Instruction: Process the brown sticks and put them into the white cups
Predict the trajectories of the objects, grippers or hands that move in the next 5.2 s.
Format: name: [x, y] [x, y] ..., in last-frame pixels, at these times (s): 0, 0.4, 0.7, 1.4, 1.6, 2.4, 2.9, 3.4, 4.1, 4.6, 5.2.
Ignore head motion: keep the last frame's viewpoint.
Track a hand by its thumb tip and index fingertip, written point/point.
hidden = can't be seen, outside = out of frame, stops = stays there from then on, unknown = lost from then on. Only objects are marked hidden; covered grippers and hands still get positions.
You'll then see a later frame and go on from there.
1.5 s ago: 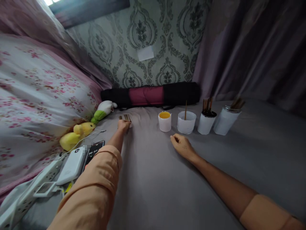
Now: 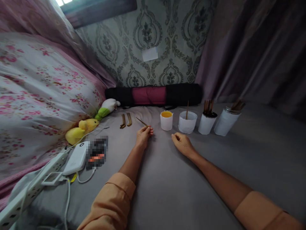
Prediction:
brown stick: [143, 123] [149, 124] [151, 122] [165, 120] [171, 122] [180, 129] [180, 130] [181, 131] [182, 129] [181, 131] [182, 132]
left hand: [151, 128]/[151, 127] [158, 132]/[158, 130] [160, 135]/[161, 132] [163, 139]/[168, 136] [164, 140]/[168, 137] [163, 143]/[168, 139] [164, 142]/[168, 139] [165, 142]/[168, 140] [171, 148]/[173, 142] [173, 149]/[176, 145] [174, 150]/[177, 146]
right hand: [173, 135]/[174, 141] [172, 135]/[174, 141] [173, 135]/[172, 140] [174, 134]/[171, 136] [174, 134]/[171, 134] [174, 137]/[171, 133] [173, 136]/[171, 134] [174, 133]/[171, 134] [177, 133]/[175, 135] [178, 135]/[176, 137] [182, 130]/[179, 131]

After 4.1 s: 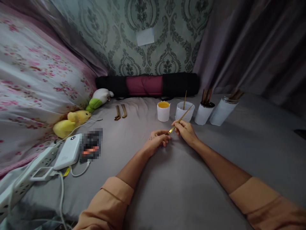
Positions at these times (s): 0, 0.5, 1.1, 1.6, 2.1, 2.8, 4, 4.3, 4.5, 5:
brown stick: [180, 119] [179, 121] [180, 122] [182, 122] [182, 122] [181, 123] [197, 97] [198, 94] [198, 93] [193, 99]
left hand: [169, 138]/[170, 133] [171, 139]/[174, 135] [172, 140]/[174, 136] [172, 140]/[174, 137] [171, 139]/[173, 136] [170, 138]/[171, 134] [161, 131]/[163, 130] stops
right hand: [175, 124]/[173, 125] [176, 125]/[174, 128] [180, 120]/[176, 122] [189, 112]/[184, 114] [195, 107]/[190, 111] [196, 106]/[193, 110] [223, 76]/[216, 81] unknown

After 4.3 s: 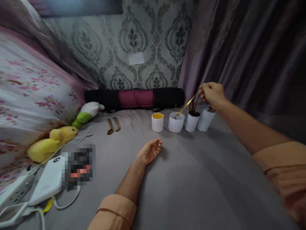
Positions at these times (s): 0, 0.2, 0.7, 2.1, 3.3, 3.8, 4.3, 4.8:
brown stick: [187, 106] [187, 105] [183, 110] [177, 112] stops

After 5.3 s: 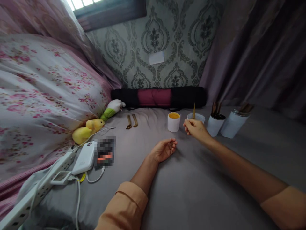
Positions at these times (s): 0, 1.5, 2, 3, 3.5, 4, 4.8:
left hand: [173, 140]/[175, 140] [158, 129]/[159, 129] [152, 126]/[153, 125] [137, 124]/[136, 123] stops
right hand: [185, 120]/[183, 126] [179, 135]/[178, 140] stops

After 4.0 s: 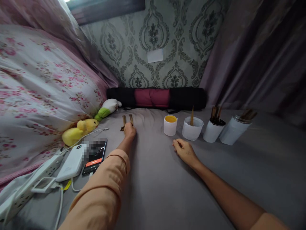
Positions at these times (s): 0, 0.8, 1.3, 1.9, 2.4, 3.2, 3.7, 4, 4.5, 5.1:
brown stick: hidden hidden hidden [133, 120] [135, 121] [139, 123] [146, 127] [150, 130] [157, 134] [162, 130]

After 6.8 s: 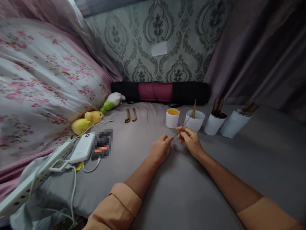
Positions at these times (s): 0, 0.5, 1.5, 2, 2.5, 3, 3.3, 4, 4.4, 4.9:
brown stick: [182, 128] [182, 128] [182, 126] [183, 127] [186, 130] [190, 132] [189, 131] [202, 120] [217, 101] [212, 100]
left hand: [170, 142]/[174, 139] [171, 142]/[173, 142] [175, 144]/[177, 142] [177, 145]/[180, 139] [181, 149]/[184, 145] [181, 150]/[184, 147] [180, 150]/[183, 145] [171, 140]/[174, 140] stops
right hand: [181, 133]/[176, 129] [179, 132]/[176, 131] [177, 131]/[176, 130] [180, 129]/[178, 130] [187, 126]/[184, 127] [200, 111]/[197, 115] [200, 111]/[198, 116] [222, 97]/[219, 103] [244, 73]/[237, 81] [225, 77]/[220, 82]

